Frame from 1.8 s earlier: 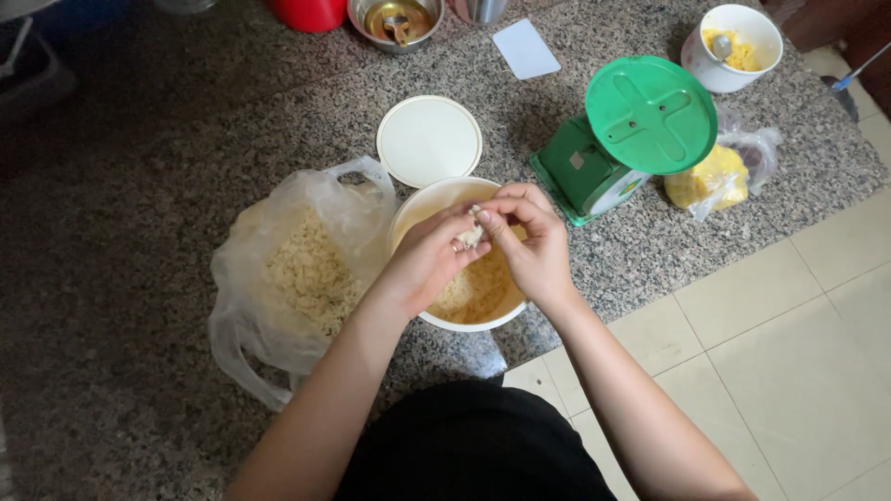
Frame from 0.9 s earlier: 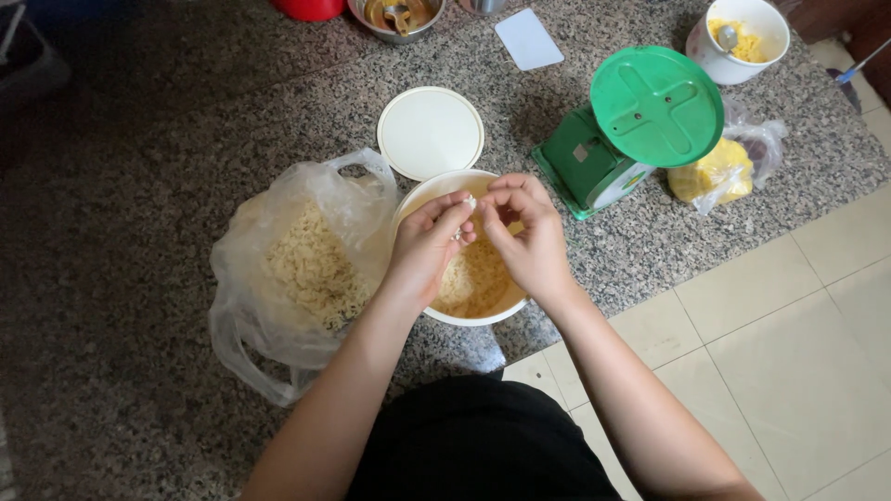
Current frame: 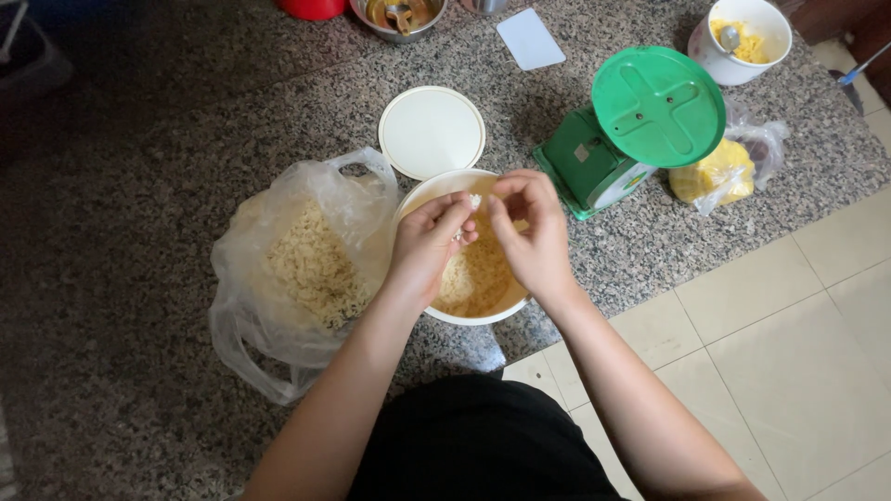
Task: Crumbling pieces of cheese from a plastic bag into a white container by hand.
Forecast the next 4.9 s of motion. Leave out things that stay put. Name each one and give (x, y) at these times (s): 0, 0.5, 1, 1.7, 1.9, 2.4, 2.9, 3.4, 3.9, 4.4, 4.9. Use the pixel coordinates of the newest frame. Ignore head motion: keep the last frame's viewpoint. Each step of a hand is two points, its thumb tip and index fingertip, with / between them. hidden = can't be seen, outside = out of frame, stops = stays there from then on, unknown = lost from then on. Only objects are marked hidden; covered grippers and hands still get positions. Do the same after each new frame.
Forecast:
right hand: (493, 197)/(497, 194) (507, 188)/(502, 196) (478, 206)/(481, 195) (501, 200)/(504, 186) (481, 207)/(484, 199) (480, 210)/(484, 207) (504, 195)/(503, 195) (480, 209)/(483, 208) (488, 209)/(489, 207) (484, 212)/(486, 210) (490, 205)/(489, 191)

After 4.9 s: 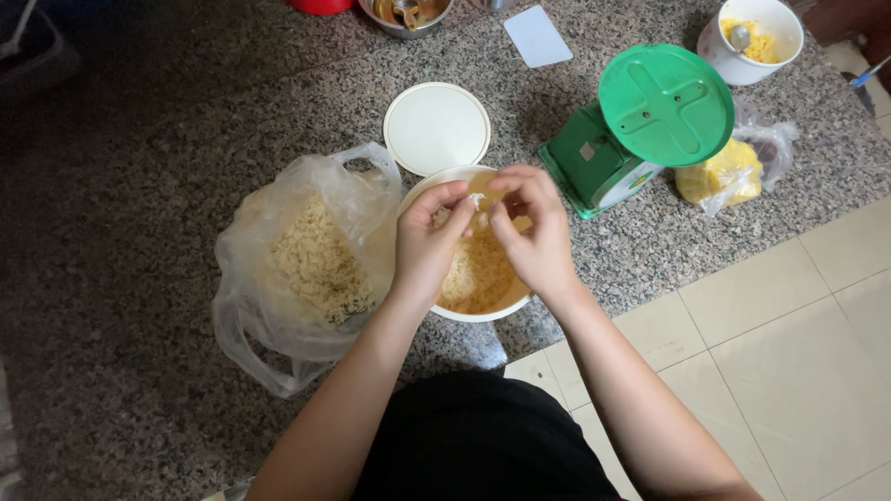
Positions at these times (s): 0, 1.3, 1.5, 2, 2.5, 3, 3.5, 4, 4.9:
clump of pale shredded cheese: (475, 202) (464, 218) (465, 212) (452, 213) (452, 212) (463, 210) (459, 216) (460, 214) (473, 204)
left hand: (474, 202)/(468, 183) (457, 209)/(454, 175) (464, 210)/(458, 177) (463, 214)/(440, 174) (463, 213)/(449, 178) (472, 200)/(473, 192) (483, 205)/(483, 203) (476, 209)/(478, 206) (470, 208)/(470, 204)
right hand: (497, 201)/(495, 187) (513, 181)/(509, 188) (514, 183)/(508, 187) (471, 211)/(476, 212) (500, 191)/(495, 195) (500, 188)/(498, 199) (490, 196)/(488, 200) (495, 190)/(489, 188) (492, 201)/(491, 201)

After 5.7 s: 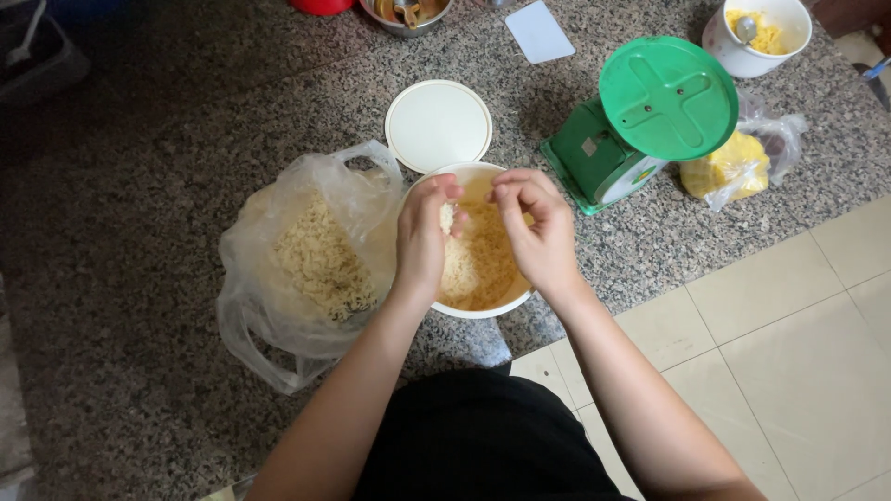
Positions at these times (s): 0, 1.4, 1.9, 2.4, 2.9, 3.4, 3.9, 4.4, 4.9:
clump of pale shredded cheese: (447, 217) (462, 203) (472, 199) (473, 199) (469, 201) (468, 199) (457, 223) (461, 209) (459, 209)
left hand: (438, 186)/(451, 180) (466, 207)/(459, 174) (474, 206)/(469, 182) (474, 201)/(470, 183) (463, 204)/(462, 183) (465, 198)/(459, 179) (448, 211)/(446, 167) stops
right hand: (500, 186)/(489, 197) (480, 207)/(481, 199) (489, 195)/(487, 196) (488, 194)/(488, 193) (507, 184)/(506, 184) (476, 199)/(480, 206) (464, 215)/(465, 197) (496, 190)/(499, 189) (483, 199)/(484, 201)

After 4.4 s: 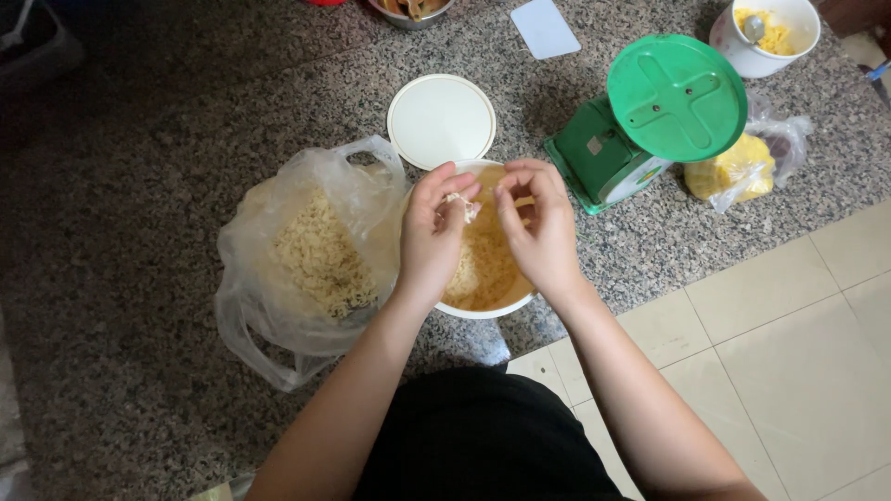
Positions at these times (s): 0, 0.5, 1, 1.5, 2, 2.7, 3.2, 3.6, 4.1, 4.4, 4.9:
clump of pale shredded cheese: (465, 207) (464, 207) (462, 207) (464, 207) (460, 202) (468, 199) (471, 197) (475, 195) (473, 199) (467, 199) (449, 217)
left hand: (458, 202)/(448, 163) (458, 207)/(449, 160) (458, 211)/(446, 161) (461, 212)/(450, 161) (457, 202)/(452, 161) (472, 198)/(460, 171) (470, 198)/(461, 172) (473, 197)/(460, 170) (470, 196)/(459, 170) (471, 199)/(461, 173) (479, 205)/(468, 176)
right hand: (501, 189)/(504, 188) (488, 197)/(489, 200) (506, 186)/(505, 186) (495, 192)/(494, 197) (469, 210)/(475, 202) (496, 194)/(495, 195) (515, 185)/(514, 184) (489, 196)/(489, 187) (512, 181)/(515, 190) (483, 202)/(487, 193) (491, 198)/(490, 198)

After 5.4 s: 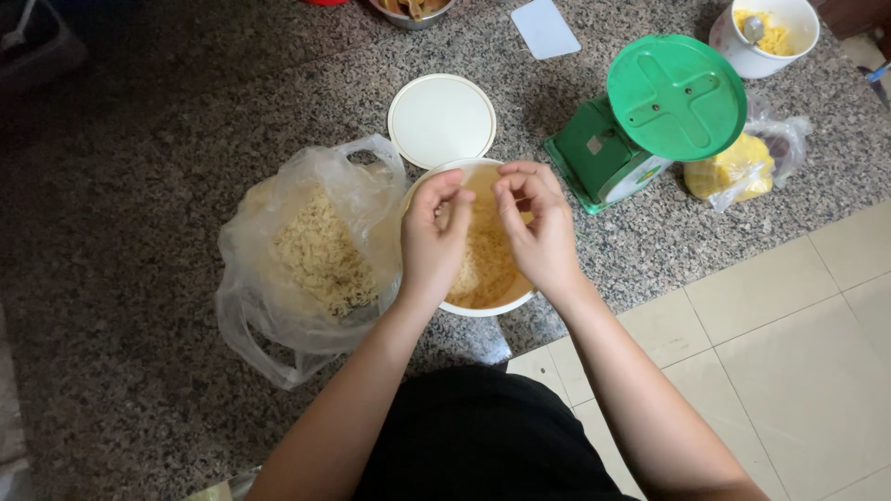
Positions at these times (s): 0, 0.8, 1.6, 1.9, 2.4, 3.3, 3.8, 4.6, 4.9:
clump of pale shredded cheese: (444, 214) (433, 206) (450, 200) (470, 199) (454, 196) (449, 193) (443, 196) (456, 194) (460, 191)
left hand: (464, 194)/(460, 174) (395, 177)/(422, 160) (459, 202)/(453, 164) (477, 201)/(477, 181) (472, 195)/(471, 171) (472, 192)/(466, 170) (467, 188)/(463, 171) (451, 206)/(446, 159) (453, 200)/(454, 167)
right hand: (500, 187)/(497, 190) (457, 250)/(462, 224) (468, 207)/(472, 208) (477, 202)/(483, 203) (482, 194)/(485, 185) (497, 179)/(503, 172) (482, 187)/(485, 170) (472, 205)/(476, 196) (489, 188)/(490, 188)

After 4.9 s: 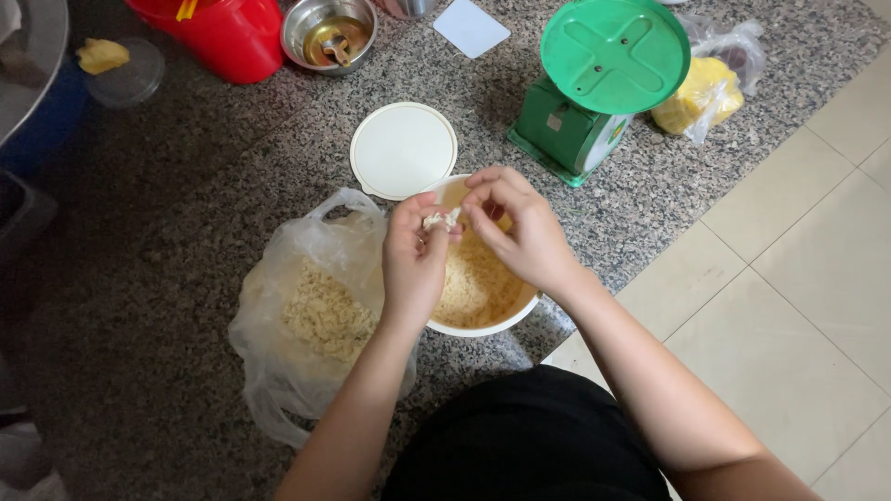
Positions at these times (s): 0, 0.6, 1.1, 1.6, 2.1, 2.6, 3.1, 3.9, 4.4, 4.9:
left hand: (437, 230)/(427, 198) (461, 220)/(464, 220) (459, 221)/(463, 219) (449, 217)/(454, 217) (443, 217)/(445, 218) (413, 214)/(431, 194) (446, 229)/(438, 189) (445, 222)/(430, 196) (442, 220)/(436, 201) (435, 216)/(435, 200)
right hand: (466, 209)/(467, 208) (465, 208)/(466, 209) (491, 192)/(486, 186) (471, 214)/(472, 212) (490, 193)/(487, 195) (462, 218)/(463, 211) (458, 227)/(461, 220) (467, 218)/(470, 210) (466, 218)/(469, 216) (488, 193)/(487, 201)

